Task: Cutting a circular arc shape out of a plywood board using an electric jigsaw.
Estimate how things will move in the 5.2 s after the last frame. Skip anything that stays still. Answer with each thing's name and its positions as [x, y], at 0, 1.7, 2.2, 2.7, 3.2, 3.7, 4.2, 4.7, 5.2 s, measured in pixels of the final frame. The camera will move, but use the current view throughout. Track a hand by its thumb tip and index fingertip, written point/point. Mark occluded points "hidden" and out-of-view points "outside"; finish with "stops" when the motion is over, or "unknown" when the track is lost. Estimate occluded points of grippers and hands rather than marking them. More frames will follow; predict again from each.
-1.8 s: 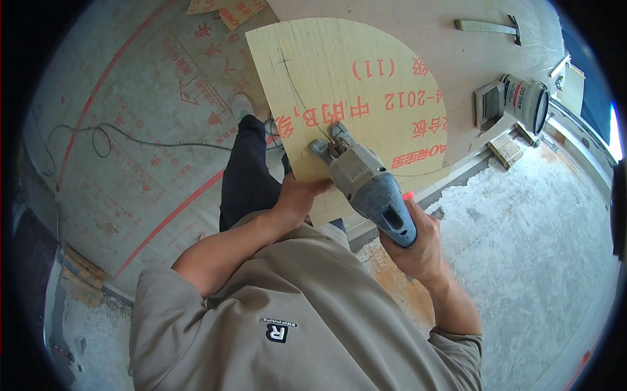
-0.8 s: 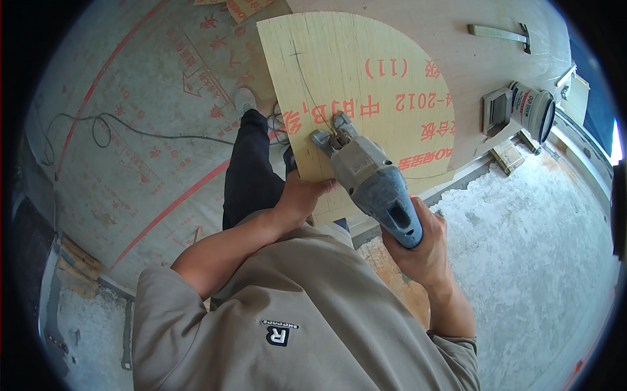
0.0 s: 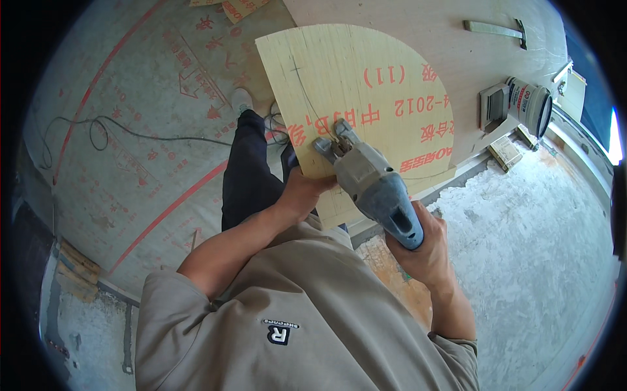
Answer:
blue and grey electric jigsaw: [370, 181] [364, 176] [361, 174] [370, 182] [367, 180] [364, 176] [360, 172] [357, 171] [354, 168]
left hand: [338, 178]/[336, 166] [336, 179]/[335, 169] [333, 182]/[333, 172] [335, 178]/[335, 168] [336, 177]/[336, 170] [336, 180]/[335, 170] [333, 183]/[334, 174] [331, 186]/[333, 176] [329, 186]/[332, 178]
right hand: [389, 227]/[397, 216] [384, 226]/[391, 210] [382, 226]/[389, 210] [387, 229]/[394, 217] [384, 229]/[392, 216] [382, 225]/[391, 215] [378, 228]/[388, 211] [373, 230]/[385, 208] [369, 229]/[383, 206]

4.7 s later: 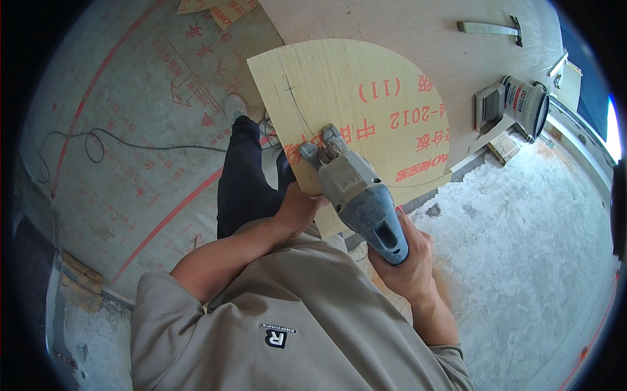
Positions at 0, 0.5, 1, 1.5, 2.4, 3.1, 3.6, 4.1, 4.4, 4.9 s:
blue and grey electric jigsaw: [355, 190] [351, 187] [348, 184] [347, 182] [367, 199] [364, 194] [363, 192] [357, 192] [357, 191] [362, 193]
right hand: [371, 246]/[382, 225] [367, 245]/[380, 224] [366, 244]/[377, 222] [366, 245]/[378, 222] [386, 243]/[392, 234] [385, 239]/[390, 228] [382, 244]/[388, 225] [378, 241]/[385, 227] [379, 240]/[385, 226] [380, 246]/[388, 228]

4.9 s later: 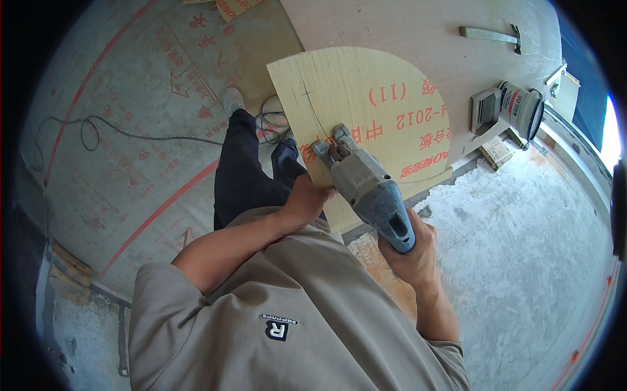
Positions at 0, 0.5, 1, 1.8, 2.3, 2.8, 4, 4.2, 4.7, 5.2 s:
blue and grey electric jigsaw: [365, 185] [361, 182] [359, 179] [356, 177] [355, 176] [363, 186] [357, 176] [356, 175] [355, 175] [351, 173]
right hand: [382, 237]/[391, 220] [380, 231]/[386, 217] [374, 234]/[385, 218] [372, 234]/[383, 214] [371, 233]/[383, 214] [378, 238]/[389, 220] [373, 229]/[382, 215] [371, 232]/[383, 216] [369, 233]/[381, 215] [369, 228]/[379, 215]

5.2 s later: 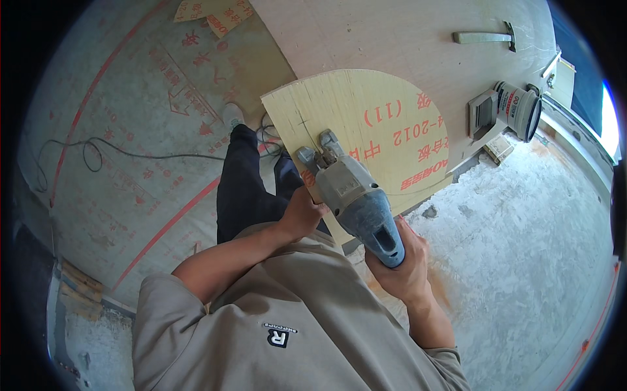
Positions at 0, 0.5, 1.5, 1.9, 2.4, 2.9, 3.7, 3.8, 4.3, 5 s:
blue and grey electric jigsaw: [352, 195] [351, 192] [353, 196] [350, 191] [345, 189] [342, 185] [343, 187] [344, 189] [341, 185] [337, 179]
right hand: [371, 246]/[379, 234] [366, 249]/[379, 228] [369, 250]/[380, 233] [366, 247]/[377, 229] [360, 248]/[372, 228] [357, 244]/[370, 231] [357, 247]/[370, 229] [357, 250]/[370, 231] [354, 242]/[368, 231] [347, 239]/[363, 225]

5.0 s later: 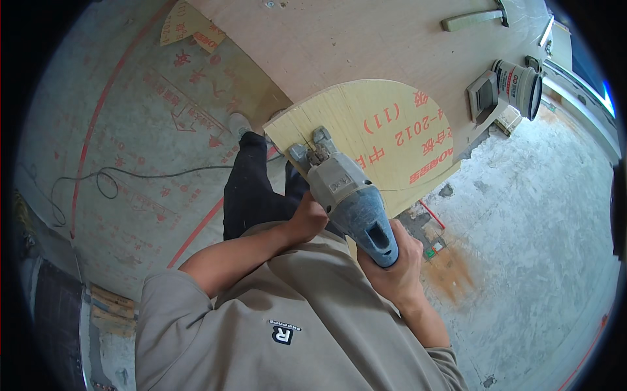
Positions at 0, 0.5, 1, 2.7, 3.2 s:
blue and grey electric jigsaw: [346, 191] [343, 188] [344, 187] [336, 174] [344, 184]
right hand: [361, 244]/[373, 231] [359, 241]/[371, 227] [360, 241]/[371, 227] [353, 237]/[367, 211] [360, 238]/[370, 224]

